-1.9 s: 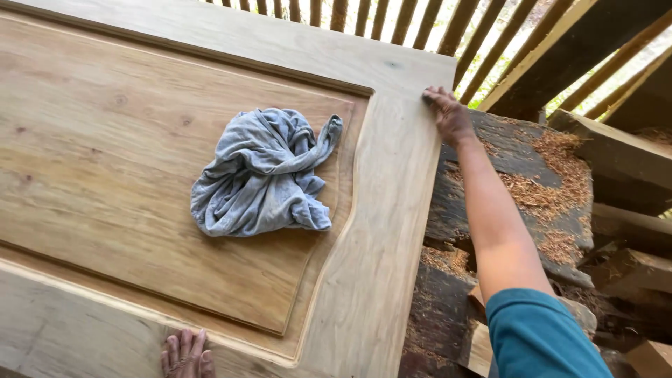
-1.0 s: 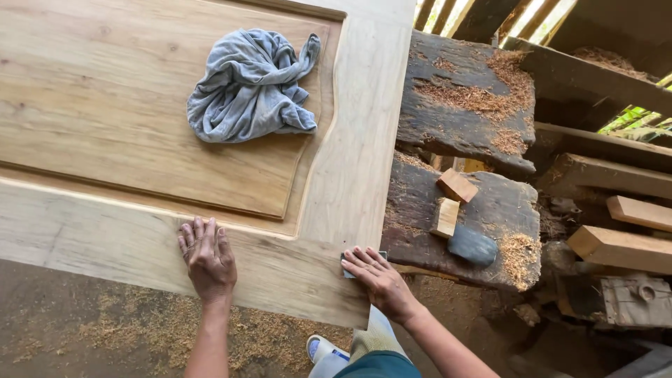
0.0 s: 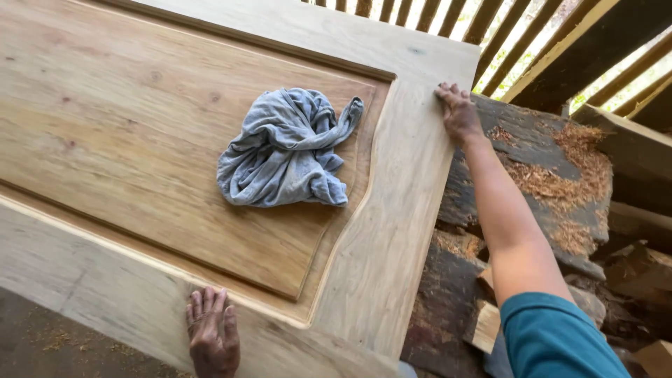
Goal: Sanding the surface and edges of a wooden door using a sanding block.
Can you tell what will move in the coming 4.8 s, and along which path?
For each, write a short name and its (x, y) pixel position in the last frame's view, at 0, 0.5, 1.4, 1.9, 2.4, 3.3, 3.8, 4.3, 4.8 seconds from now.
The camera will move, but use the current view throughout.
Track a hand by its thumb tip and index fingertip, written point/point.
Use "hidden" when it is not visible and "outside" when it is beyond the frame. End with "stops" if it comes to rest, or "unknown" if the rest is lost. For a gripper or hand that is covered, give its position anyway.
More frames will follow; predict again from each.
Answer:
blue-gray sanding block: (448, 97) (379, 349) (434, 76) (389, 234) (379, 254) (399, 134) (347, 334) (400, 123) (408, 99)
left hand: (231, 311)/(222, 293) (232, 310)/(227, 289) (236, 318)/(228, 300) (233, 304)/(229, 288) (237, 308)/(236, 289) (233, 313)/(227, 297) (235, 307)/(232, 288) stops
right hand: (439, 100)/(432, 89) (372, 350)/(357, 331) (432, 83)/(417, 70) (380, 239)/(369, 226) (377, 258)/(358, 248) (393, 139)/(378, 127) (343, 340)/(326, 325) (398, 131)/(381, 116) (397, 103)/(387, 92)

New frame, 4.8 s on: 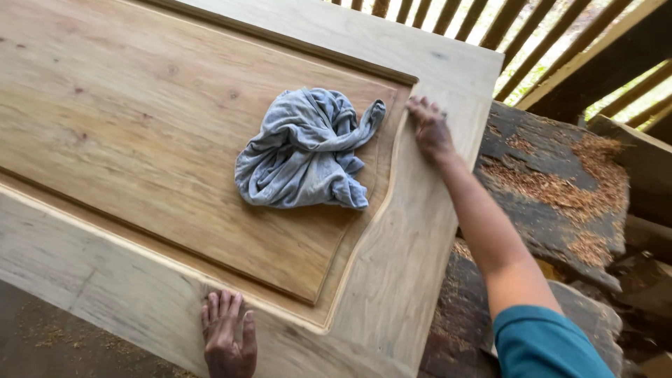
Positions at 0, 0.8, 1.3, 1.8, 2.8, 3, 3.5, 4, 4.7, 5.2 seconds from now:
blue-gray sanding block: (425, 110) (352, 297) (354, 305) (405, 177) (392, 341) (431, 259) (467, 98) (419, 326) (428, 343) (433, 338)
left hand: (249, 317)/(239, 301) (257, 305)/(246, 290) (256, 305)/(246, 291) (248, 313)/(243, 297) (244, 322)/(238, 303) (245, 326)/(240, 306) (248, 322)/(240, 304) (305, 347)/(288, 315) (400, 259)/(387, 228) (430, 178)/(412, 151)
right hand: (414, 113)/(404, 102) (352, 306)/(330, 291) (348, 311)/(333, 295) (397, 183)/(383, 171) (391, 344)/(369, 327) (424, 258)/(415, 242) (463, 105)/(452, 93) (422, 329)/(404, 313) (418, 348)/(414, 327) (417, 350)/(416, 326)

